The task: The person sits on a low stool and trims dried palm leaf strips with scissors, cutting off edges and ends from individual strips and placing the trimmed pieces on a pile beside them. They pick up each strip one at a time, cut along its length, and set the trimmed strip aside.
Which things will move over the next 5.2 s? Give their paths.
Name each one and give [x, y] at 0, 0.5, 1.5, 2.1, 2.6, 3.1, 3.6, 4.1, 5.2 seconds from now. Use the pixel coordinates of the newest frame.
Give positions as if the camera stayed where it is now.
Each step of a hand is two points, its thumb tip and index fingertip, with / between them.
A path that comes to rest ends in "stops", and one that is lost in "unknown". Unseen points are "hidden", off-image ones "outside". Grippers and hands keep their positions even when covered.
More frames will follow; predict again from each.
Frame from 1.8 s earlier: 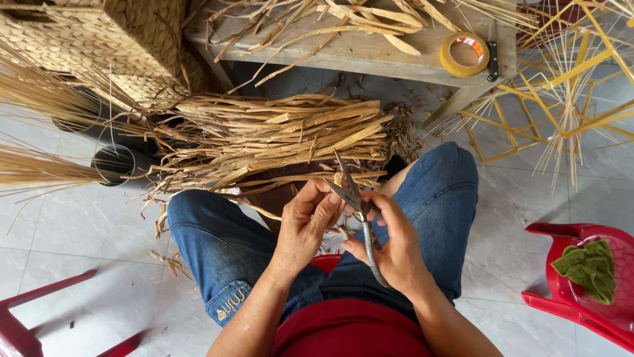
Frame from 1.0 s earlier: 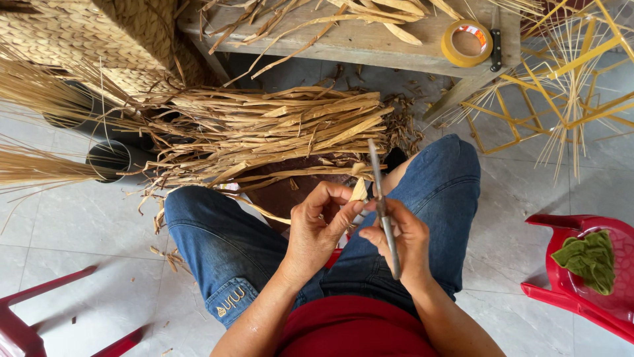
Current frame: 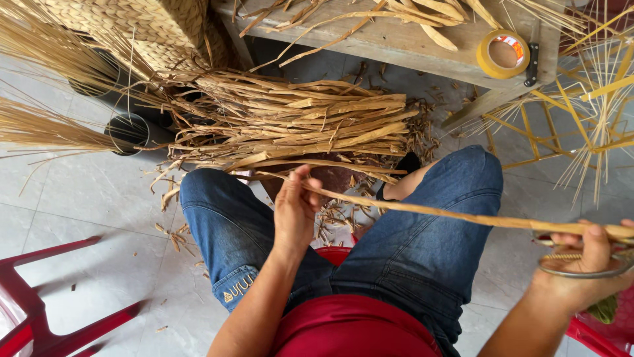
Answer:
metal scissors: [599, 258] [606, 280] [574, 249] [379, 222] [401, 204] [380, 164] outside [380, 156] [410, 198]
dried palm leaf strip: [426, 210] [416, 221] [373, 220] [361, 245] [374, 221] [351, 172] outside hidden hidden
dried palm leaf strip: [317, 163] [317, 163] [317, 163] [317, 163] [317, 163] [317, 163] [317, 163] [285, 164] [300, 222]
left hand: [291, 173]/[307, 167] [263, 179]/[275, 170] [283, 171]/[237, 143] [349, 210]/[318, 145] [342, 188]/[342, 167] [250, 160]/[252, 146] [267, 167]/[265, 158] [315, 158]/[316, 146] [402, 206]/[393, 179]
right hand: [590, 231]/[622, 227] [595, 256]/[619, 258] [559, 232]/[576, 231] [377, 253]/[382, 216] [391, 228]/[399, 201] [395, 174]/[392, 150] outside [364, 160]/[370, 149] [381, 210]/[399, 182]

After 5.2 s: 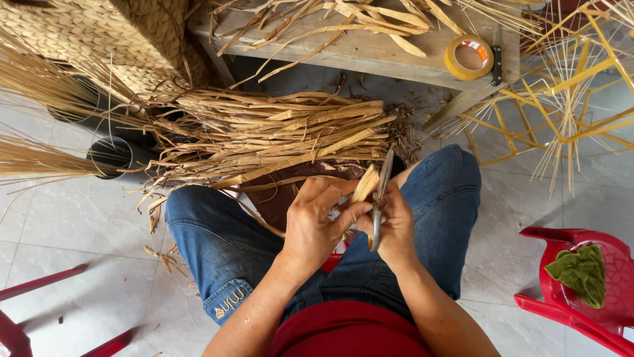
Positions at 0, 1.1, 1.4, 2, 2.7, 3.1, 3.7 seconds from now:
metal scissors: [379, 200] [364, 212] [364, 212] [404, 199] [553, 226] [544, 230] [402, 220]
dried palm leaf strip: [279, 233] [283, 228] [285, 227] [292, 230] [390, 204] [390, 254] [380, 252]
left hand: [365, 209]/[355, 183] [346, 200]/[349, 195] [349, 198]/[353, 193] [370, 212]/[367, 204] [269, 181]/[281, 177] [333, 201]/[341, 194] [359, 212]/[355, 204]
right hand: [352, 215]/[367, 186] [340, 241]/[359, 193] [342, 235]/[357, 201] [367, 214]/[372, 198] [548, 207]/[562, 204] [514, 222]/[540, 207] [392, 243]/[392, 213]

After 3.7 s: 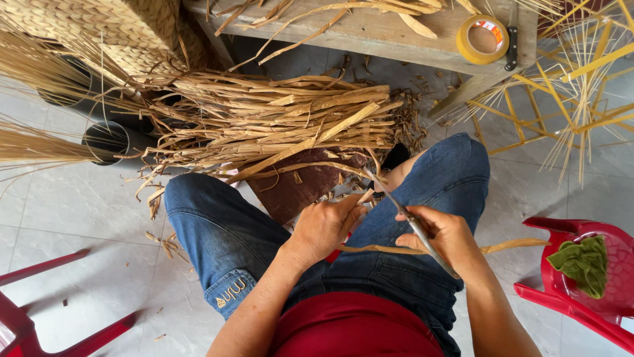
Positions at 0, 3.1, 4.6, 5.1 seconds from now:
metal scissors: [408, 218] [383, 103] [411, 128] [404, 144]
wide dried palm leaf strip: [313, 141] [313, 141] [340, 183] [364, 165]
left hand: [365, 211]/[360, 202] [276, 227]/[252, 216] [335, 191]/[329, 182] [372, 172]/[370, 158]
right hand: [397, 241]/[398, 210] [368, 110]/[381, 87] [385, 153]/[394, 124] [378, 167]/[391, 138]

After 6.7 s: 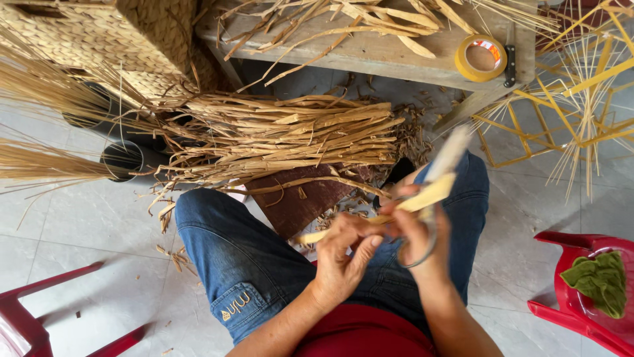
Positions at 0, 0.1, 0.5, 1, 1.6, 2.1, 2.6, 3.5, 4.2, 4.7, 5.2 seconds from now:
metal scissors: [430, 193] [483, 193] [603, 255] [603, 286] [462, 234] [507, 208] [430, 215] outside [379, 119] [408, 122] [410, 125]
wide dried palm leaf strip: [352, 227] [380, 221] [444, 236] [417, 252] [375, 261] [372, 254] [370, 256] hidden hidden hidden hidden
left hand: [381, 241]/[381, 236] [399, 250]/[406, 258] [321, 201]/[341, 189] [306, 210]/[333, 190] [371, 230]/[376, 230] [357, 223]/[360, 221] [366, 232]/[366, 233] [380, 345]/[408, 341] unknown
right hand: [403, 213]/[408, 192] [448, 206]/[453, 183] [563, 250]/[571, 237] [584, 262]/[603, 255] [445, 259]/[450, 212] [476, 238]/[489, 199] [419, 249]/[420, 207] outside [362, 128]/[366, 112] [389, 125]/[395, 109] [392, 128]/[398, 112]

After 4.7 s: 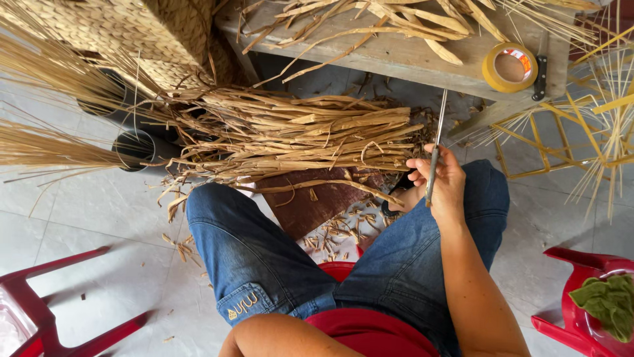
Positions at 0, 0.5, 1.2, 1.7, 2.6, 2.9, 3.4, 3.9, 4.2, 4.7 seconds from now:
metal scissors: [436, 151] [437, 153] [449, 152] [457, 155] [443, 178] [424, 193] [431, 197] [386, 225] [386, 225] [396, 226]
curved dried palm leaf strip: [322, 182] [322, 182] [322, 182] [315, 186] [358, 203] [362, 196] [360, 194] [290, 239] [292, 240] [300, 244]
right hand: [415, 152]/[423, 135] [417, 155]/[425, 138] [426, 151]/[436, 135] [432, 150]/[443, 132] [404, 194]/[422, 171] [395, 218]/[415, 182] [391, 222]/[415, 186] [365, 259]/[385, 204] [361, 256]/[383, 205] [372, 246]/[386, 216]

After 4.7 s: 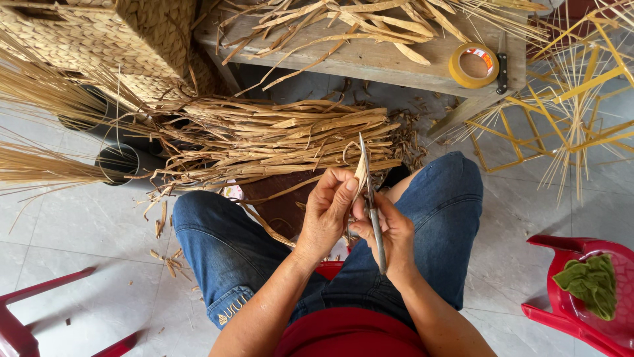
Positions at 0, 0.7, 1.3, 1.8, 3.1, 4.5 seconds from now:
metal scissors: [371, 203] [381, 198] [456, 179] [517, 219] [391, 208] hidden
curved dried palm leaf strip: [287, 242] [284, 244] [344, 213] [339, 197] [358, 257] hidden
left hand: [352, 183]/[358, 183] [357, 182]/[359, 184] [337, 203]/[355, 195] [225, 158]/[234, 145] [350, 206]/[353, 197] [290, 178]/[286, 166]
right hand: [350, 223]/[362, 195] [362, 214]/[364, 199] [417, 193]/[428, 172] [484, 211]/[499, 199] [389, 242]/[398, 198] outside

